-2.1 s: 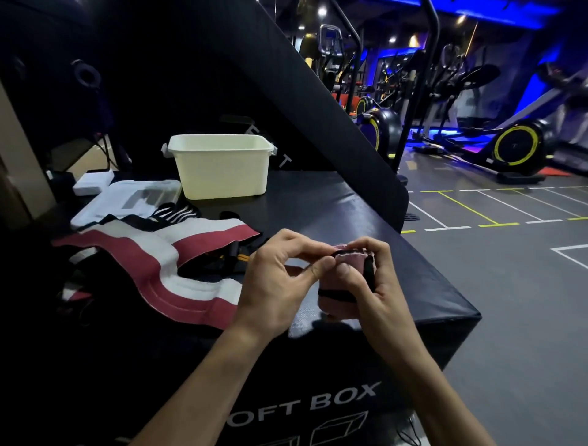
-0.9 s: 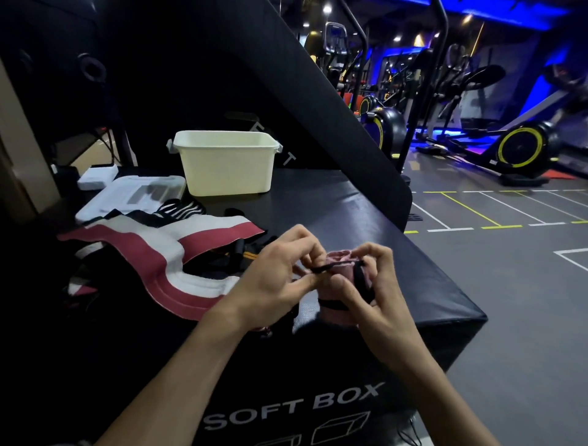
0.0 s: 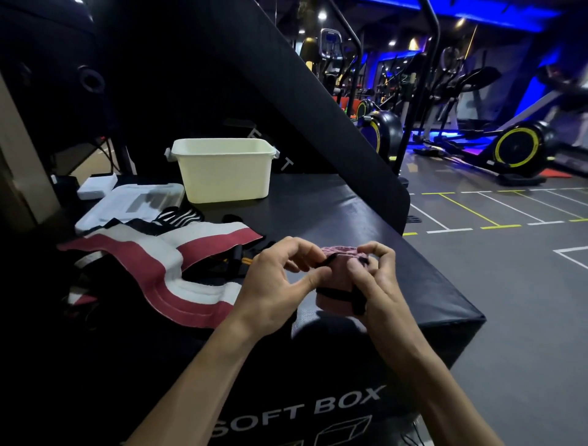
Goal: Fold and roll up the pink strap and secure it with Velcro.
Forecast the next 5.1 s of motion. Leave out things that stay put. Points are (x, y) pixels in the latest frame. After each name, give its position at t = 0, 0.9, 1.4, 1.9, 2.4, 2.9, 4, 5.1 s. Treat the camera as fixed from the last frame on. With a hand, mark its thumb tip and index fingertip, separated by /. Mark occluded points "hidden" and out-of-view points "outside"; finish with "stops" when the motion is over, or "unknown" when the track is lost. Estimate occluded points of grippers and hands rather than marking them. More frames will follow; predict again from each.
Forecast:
pink strap with black loops: (340, 280) (345, 284) (354, 288) (347, 292) (355, 292) (357, 286) (356, 281) (264, 285)
left hand: (331, 272)/(324, 260) (321, 297)/(318, 289) (333, 288)/(325, 285) (332, 280)/(330, 275) (348, 287)/(342, 281) (347, 280)/(347, 258) (363, 286)/(341, 263) (256, 291)/(241, 273)
right hand: (348, 261)/(355, 252) (326, 300)/(342, 271) (337, 290)/(358, 264) (340, 279)/(355, 265) (350, 285)/(370, 274) (364, 266)/(373, 257) (368, 252)/(343, 260) (282, 256)/(238, 265)

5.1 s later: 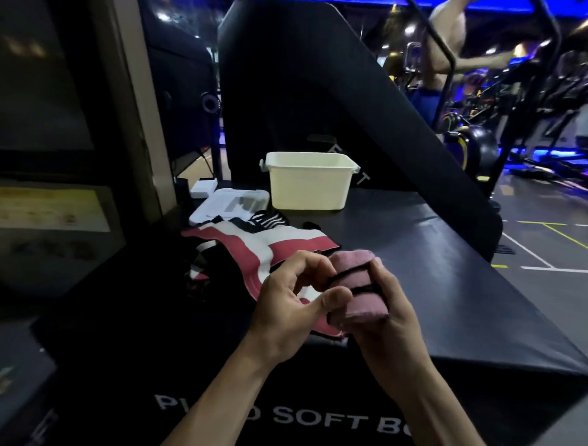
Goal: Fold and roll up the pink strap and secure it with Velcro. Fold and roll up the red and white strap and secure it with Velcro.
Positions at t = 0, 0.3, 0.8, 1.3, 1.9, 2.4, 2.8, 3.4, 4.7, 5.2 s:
pink strap with black loops: (357, 287) (333, 266) (321, 200) (290, 203) stops
red and white strap: (253, 260) (253, 260) (253, 260) (253, 260) (237, 262) (242, 260) (240, 204) (377, 226) (384, 257) (382, 270)
left hand: (357, 290)/(338, 273) (327, 262)/(318, 250) (274, 252)/(273, 232) (266, 248)/(263, 234) (255, 263)/(222, 232) (250, 247)/(241, 223) (270, 226)/(257, 210) (297, 250)/(294, 245) (368, 287)/(372, 282) (374, 283)/(376, 280)
right hand: (374, 264)/(333, 266) (343, 250)/(317, 250) (310, 202)/(331, 186) (285, 212)/(299, 194) (281, 244)/(278, 225) (289, 236)/(288, 228) (273, 200)/(272, 222) (383, 168)/(378, 158) (403, 215)/(395, 204) (363, 247)/(367, 245)

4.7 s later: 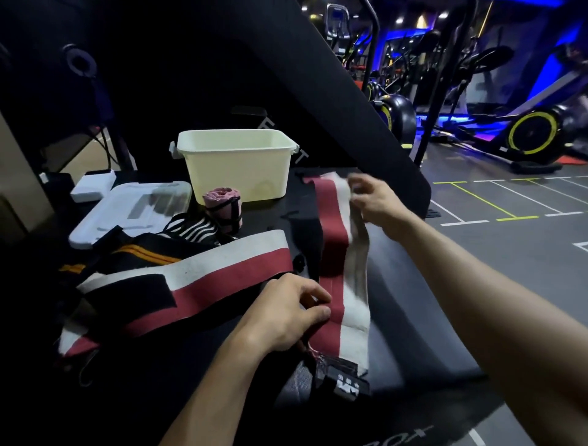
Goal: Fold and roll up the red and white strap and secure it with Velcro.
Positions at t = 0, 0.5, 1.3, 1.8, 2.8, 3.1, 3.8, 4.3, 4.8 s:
red and white strap: (344, 262) (344, 279) (348, 265) (357, 285) (362, 317) stops
red and white strap: (184, 283) (184, 283) (184, 283) (184, 283) (206, 262) (216, 213) (242, 203) (238, 208) (242, 208)
left hand: (330, 308)/(334, 298) (338, 301)/(339, 295) (328, 275)/(335, 265) (367, 308)/(363, 299) (178, 264)/(168, 230) (143, 291)/(139, 215) (153, 310)/(161, 297) (117, 306)/(106, 285) (92, 290)/(96, 288)
right hand: (356, 203)/(346, 191) (316, 250)/(320, 244) (333, 231)/(338, 228) (340, 256)/(341, 258) (226, 288)/(213, 240) (247, 212)/(236, 208) (265, 165)/(255, 182) (292, 166)/(282, 178) (292, 167)/(277, 180)

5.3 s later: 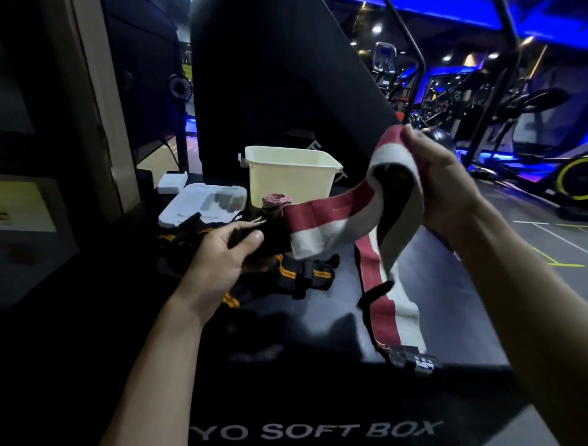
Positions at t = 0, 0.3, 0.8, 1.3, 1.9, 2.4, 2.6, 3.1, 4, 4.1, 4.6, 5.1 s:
red and white strap: (386, 296) (386, 296) (386, 296) (386, 296) (386, 296) (386, 296) (386, 296) (424, 362) (407, 287) (407, 285) (402, 286) (398, 283)
red and white strap: (367, 193) (385, 227) (376, 262) (373, 242) (372, 244) (376, 253) (382, 259) (392, 276) (394, 273) (394, 272) (392, 275) (387, 275)
left hand: (260, 235)/(267, 229) (316, 271)/(342, 250) (334, 266)/(361, 259) (344, 243)/(372, 230) (369, 268)/(386, 254) (389, 293)/(399, 278) (391, 308)/(399, 281) (416, 339)/(409, 338) (422, 342)/(424, 334) (426, 336)/(426, 330) (388, 269)/(389, 260) (383, 258)/(376, 250)
right hand: (397, 125)/(382, 138) (390, 179)/(391, 183) (418, 263)/(428, 280) (397, 238)/(400, 233) (384, 234)/(380, 222) (384, 228)/(385, 228) (405, 264)/(421, 279) (425, 370)/(423, 370) (440, 335)/(445, 318) (441, 333)/(442, 316) (446, 339)/(448, 319) (440, 337)/(440, 316)

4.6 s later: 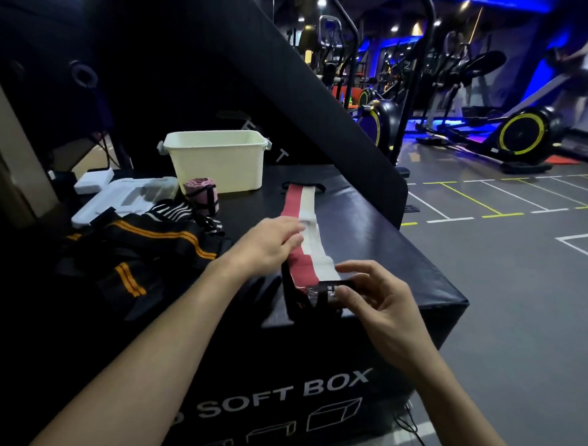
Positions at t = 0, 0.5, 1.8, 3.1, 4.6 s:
red and white strap: (306, 248) (312, 247) (301, 241) (295, 245) (294, 244)
left hand: (300, 236)/(304, 227) (306, 227)/(303, 221) (302, 297)/(304, 294) (303, 297)/(297, 301) (300, 270)/(294, 282)
right hand: (337, 291)/(337, 272) (329, 290)/(327, 270) (313, 296)/(311, 287) (313, 302)/(319, 305) (310, 289)/(310, 281)

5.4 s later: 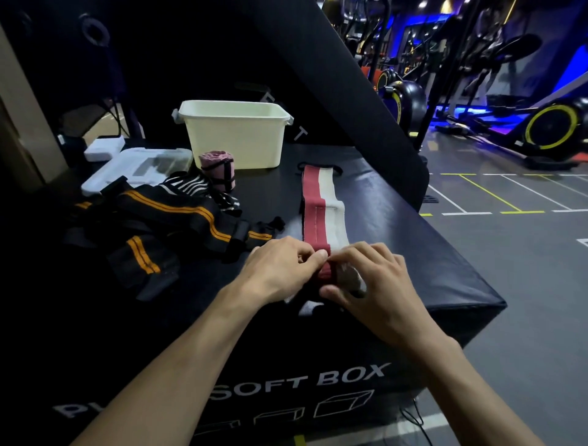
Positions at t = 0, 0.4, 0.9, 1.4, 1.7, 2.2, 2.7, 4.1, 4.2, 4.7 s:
red and white strap: (323, 226) (327, 229) (334, 245) (336, 254) (332, 252) (332, 240) stops
red and white strap: (323, 221) (327, 223) (334, 238) (336, 252) (333, 250) (332, 237) stops
left hand: (326, 248)/(308, 273) (330, 245)/(329, 242) (334, 269)/(341, 248) (341, 227)/(333, 223) (337, 220)/(330, 210) (341, 208)/(341, 203) (350, 229)/(352, 227) (349, 215)/(349, 217) (352, 217)/(348, 219) (356, 216)/(338, 207)
right hand: (323, 286)/(328, 264) (326, 283)/(330, 260) (332, 308)/(336, 284) (333, 321)/(335, 283) (335, 310)/(336, 272) (336, 284)/(334, 264) (340, 270)/(336, 258) (342, 260)/(338, 265) (343, 259)/(341, 271) (333, 243)/(340, 264)

